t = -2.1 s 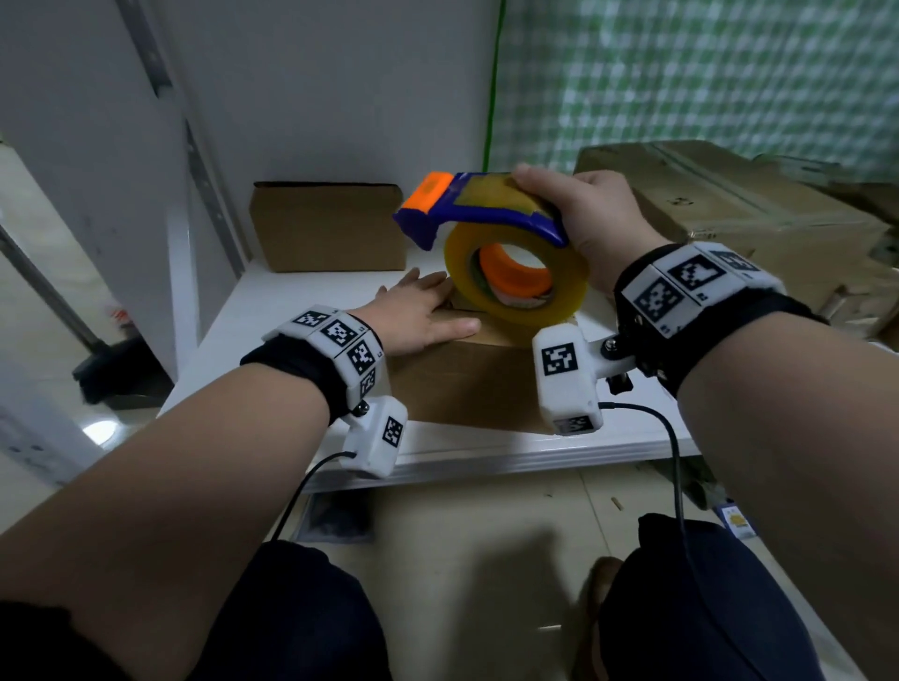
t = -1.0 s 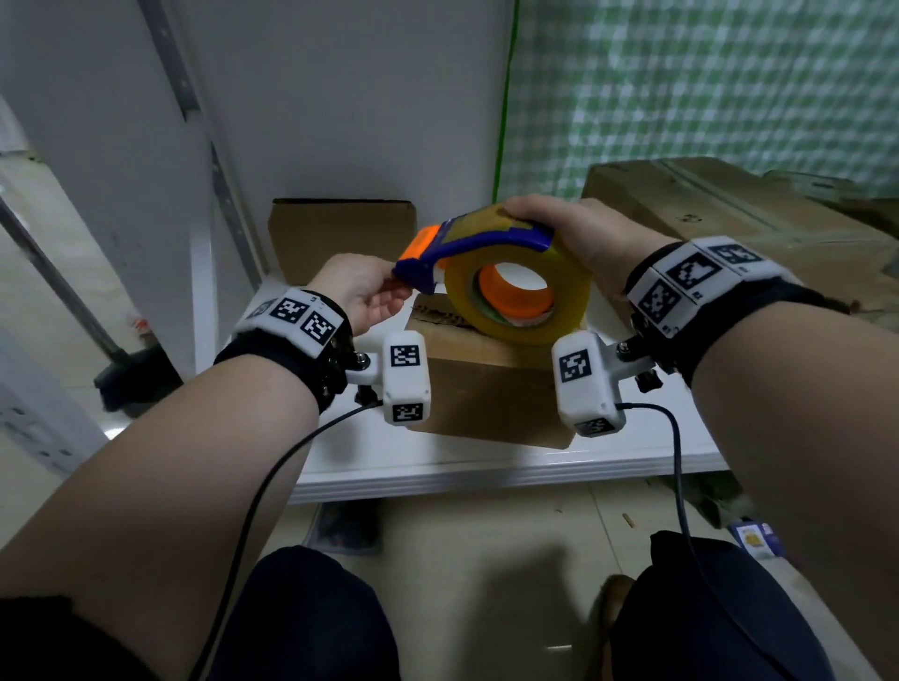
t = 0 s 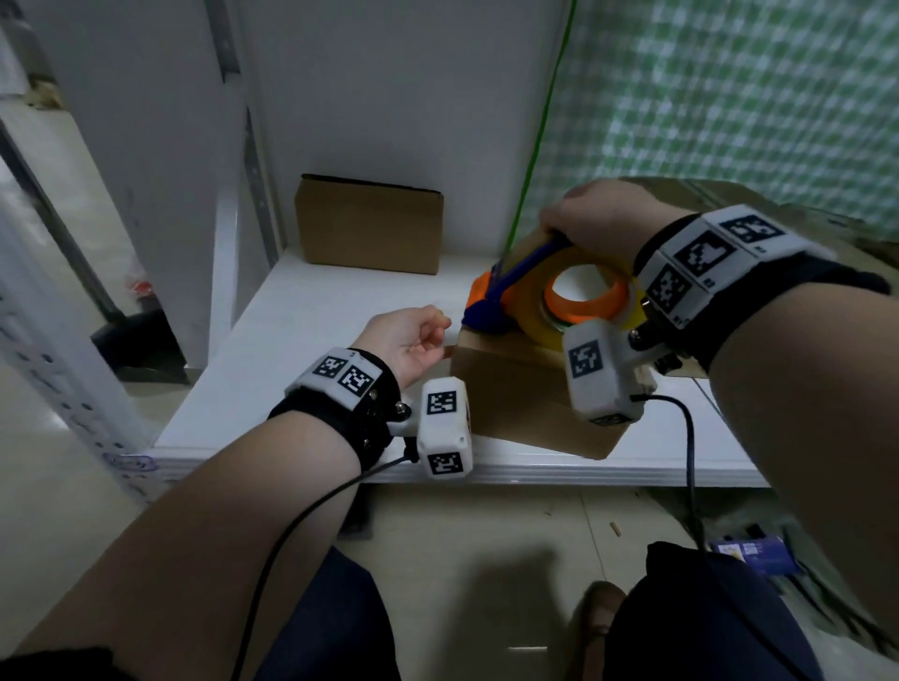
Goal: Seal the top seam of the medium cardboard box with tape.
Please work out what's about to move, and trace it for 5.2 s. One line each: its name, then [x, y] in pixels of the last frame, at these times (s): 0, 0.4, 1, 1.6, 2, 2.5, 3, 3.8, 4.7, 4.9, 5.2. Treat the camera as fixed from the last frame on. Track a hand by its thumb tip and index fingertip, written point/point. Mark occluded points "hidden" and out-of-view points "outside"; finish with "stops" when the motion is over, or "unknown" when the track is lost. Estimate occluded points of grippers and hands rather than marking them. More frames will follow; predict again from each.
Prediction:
blue and orange tape dispenser with tape roll: [556, 291] [532, 300] [525, 309] [525, 313] [556, 292] [580, 293] [700, 309] [714, 312] [724, 393] [718, 397] [714, 401]
medium cardboard box with 4006 label: [525, 389] [525, 389] [525, 389] [506, 385] [519, 384] [527, 389] [533, 376] [548, 386] [521, 362] [522, 362] [532, 367]
left hand: [441, 317]/[443, 317] [437, 320]/[438, 323] [452, 328]/[454, 346] [480, 345]/[497, 334] [504, 347]/[490, 297] [533, 349]/[501, 323] [512, 342]/[498, 308] [569, 380]/[559, 310] [513, 377]/[471, 274] [531, 387]/[502, 283] [600, 412]/[572, 307]
right hand: [547, 218]/[565, 237] [527, 218]/[558, 247] [524, 234]/[559, 230] [517, 245]/[554, 242] [561, 205]/[583, 203] [578, 228]/[586, 257] [696, 239]/[693, 280] [716, 246]/[718, 285] [746, 335]/[714, 370] [743, 338]/[709, 372] [735, 343]/[719, 382]

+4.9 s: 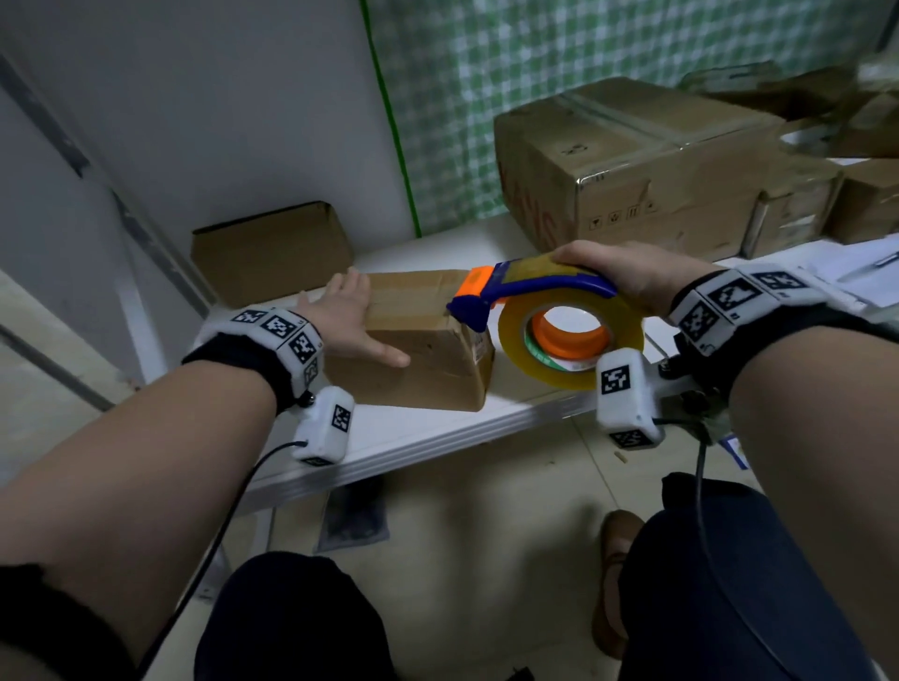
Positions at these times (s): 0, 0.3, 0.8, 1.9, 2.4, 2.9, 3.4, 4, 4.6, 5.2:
blue and orange tape dispenser with tape roll: [555, 317] [554, 322] [549, 334] [585, 352] [578, 358] [537, 330] [530, 318] [563, 302] [518, 349] [508, 345]
medium cardboard box with 4006 label: [413, 340] [414, 343] [408, 340] [410, 340] [408, 340] [406, 339] [408, 336] [404, 324] [391, 330] [389, 334]
left hand: [405, 363]/[364, 274] [462, 367]/[429, 273] [477, 343]/[453, 267] [447, 350]/[447, 273] [448, 355]/[446, 274] [452, 301]/[442, 265] [440, 313]/[445, 264] [434, 331]/[449, 261] [432, 342]/[435, 265] [404, 359]/[384, 305]
right hand: [539, 255]/[553, 293] [543, 261]/[562, 301] [548, 264]/[559, 303] [583, 292]/[578, 323] [569, 301]/[569, 332] [523, 270]/[532, 275] [528, 265]/[534, 290] [530, 249]/[584, 272] [510, 363]/[551, 350] [398, 297]/[419, 283]

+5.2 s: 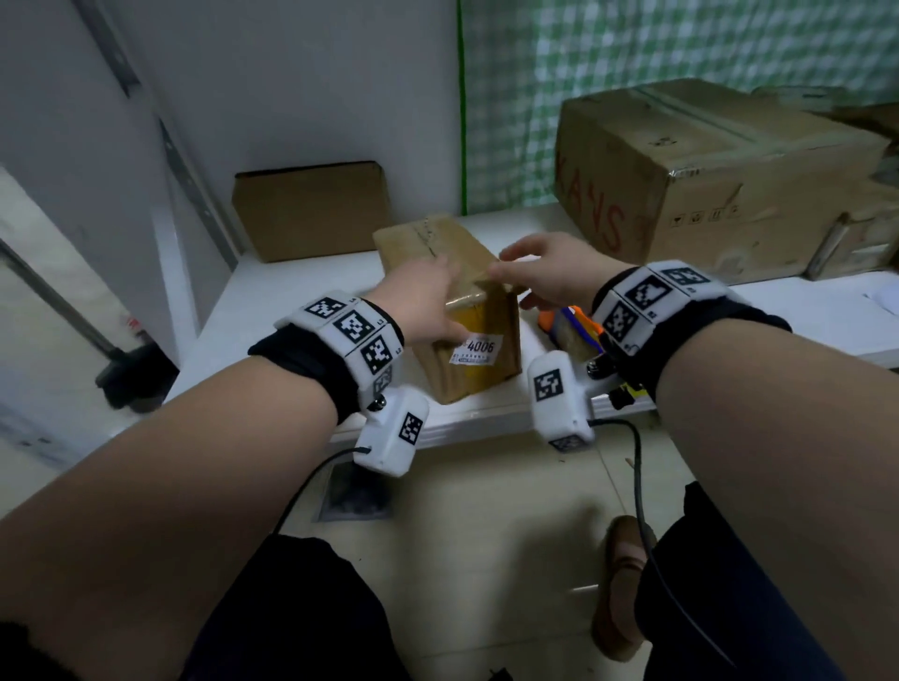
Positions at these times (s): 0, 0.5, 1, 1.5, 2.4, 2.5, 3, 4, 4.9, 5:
blue and orange tape dispenser with tape roll: [580, 334] [580, 334] [580, 334] [580, 334] [580, 334] [584, 336] [589, 333] [497, 215] [565, 261] [573, 270]
medium cardboard box with 4006 label: [452, 306] [457, 332] [457, 325] [459, 327] [460, 326] [460, 328] [458, 319] [447, 324] stops
left hand: [475, 333]/[455, 274] [473, 321]/[427, 260] [475, 305]/[427, 251] [461, 275]/[424, 247] [501, 325]/[470, 258] [498, 356]/[473, 264] [481, 347]/[474, 259] [370, 169]/[388, 197] [316, 264]/[319, 263] [330, 272]/[330, 277]
right hand: [483, 266]/[497, 256] [469, 320]/[490, 286] [460, 320]/[480, 229] [461, 310]/[475, 230] [505, 270]/[531, 292] [528, 300]/[565, 320] [555, 337]/[563, 336] [501, 129]/[517, 165] [531, 170]/[557, 207] [529, 189]/[557, 216]

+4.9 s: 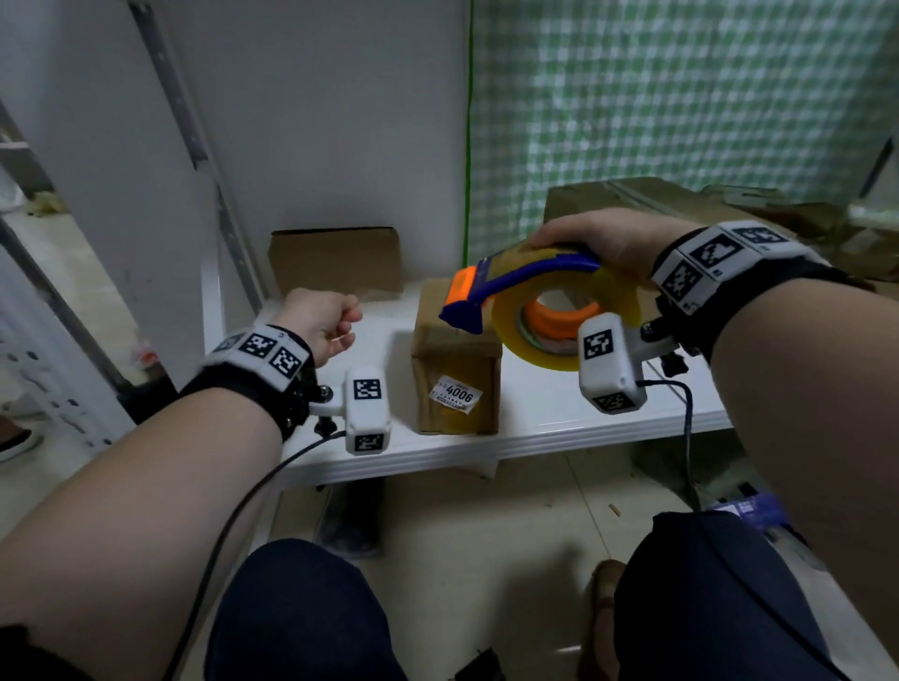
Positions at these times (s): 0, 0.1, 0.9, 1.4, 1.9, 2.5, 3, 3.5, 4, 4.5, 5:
blue and orange tape dispenser with tape roll: [546, 305] [551, 312] [563, 326] [556, 336] [537, 339] [535, 336] [539, 339] [537, 341] [499, 348] [538, 347] [580, 355]
medium cardboard box with 4006 label: [457, 357] [457, 357] [457, 357] [457, 357] [457, 357] [457, 357] [457, 357] [452, 358] [430, 348] [434, 349] [438, 346]
left hand: [353, 304]/[358, 304] [364, 311]/[365, 315] [386, 335]/[387, 354] [380, 345]/[384, 365] [398, 363]/[401, 379] [404, 374]/[415, 386] [385, 335]/[413, 355] [435, 357]/[423, 318] [403, 358]/[427, 340] [424, 383]/[430, 314] [425, 378]/[437, 310]
right hand: [523, 244]/[541, 270] [522, 257]/[542, 276] [531, 274]/[570, 296] [529, 288]/[564, 305] [540, 283]/[540, 293] [518, 285]/[537, 276] [544, 289]/[550, 301] [545, 290]/[546, 293] [496, 295]/[514, 301] [500, 300]/[524, 330] [538, 314]/[557, 345]

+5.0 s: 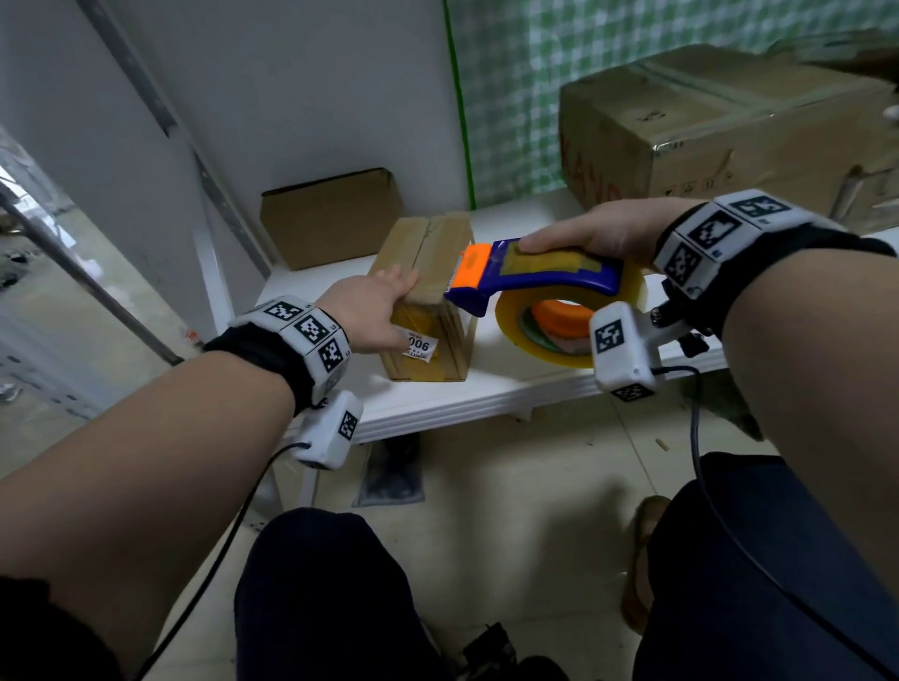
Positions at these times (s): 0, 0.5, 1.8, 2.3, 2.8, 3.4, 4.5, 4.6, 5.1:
blue and orange tape dispenser with tape roll: [553, 299] [564, 304] [522, 316] [514, 321] [506, 326] [509, 344] [497, 339] [496, 340] [491, 350]
medium cardboard box with 4006 label: [427, 298] [427, 296] [430, 290] [429, 291] [424, 288] [424, 293] [436, 286] stops
left hand: [412, 337]/[419, 258] [410, 336]/[419, 259] [455, 287]/[419, 310] [451, 299]/[431, 308] [443, 297]/[421, 312] [440, 276]/[420, 273] [459, 281]/[442, 242] [456, 281]/[438, 243] [447, 297]/[430, 245]
right hand: [515, 250]/[544, 285] [524, 262]/[550, 298] [493, 284]/[508, 277] unknown

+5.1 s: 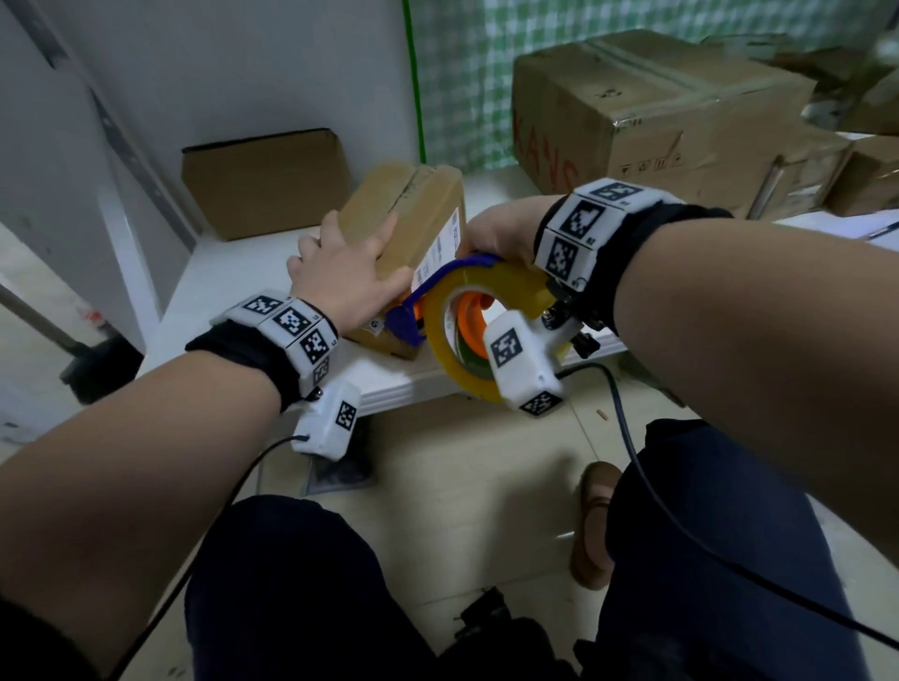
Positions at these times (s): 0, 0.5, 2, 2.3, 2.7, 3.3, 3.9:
blue and orange tape dispenser with tape roll: [471, 320] [453, 358] [505, 303] [495, 315] stops
medium cardboard box with 4006 label: [399, 253] [354, 246] [399, 270] stops
left hand: [414, 267]/[393, 211] [393, 311]/[327, 225] [409, 301]/[410, 227] [408, 270]/[415, 238] [414, 261]/[414, 242] [417, 267]/[416, 253] [368, 265]/[399, 244]
right hand: [454, 258]/[460, 258] [428, 289]/[438, 290] [474, 283]/[502, 250] [441, 294]/[410, 242] [433, 295]/[422, 246] [418, 282]/[417, 244] [419, 264]/[420, 238]

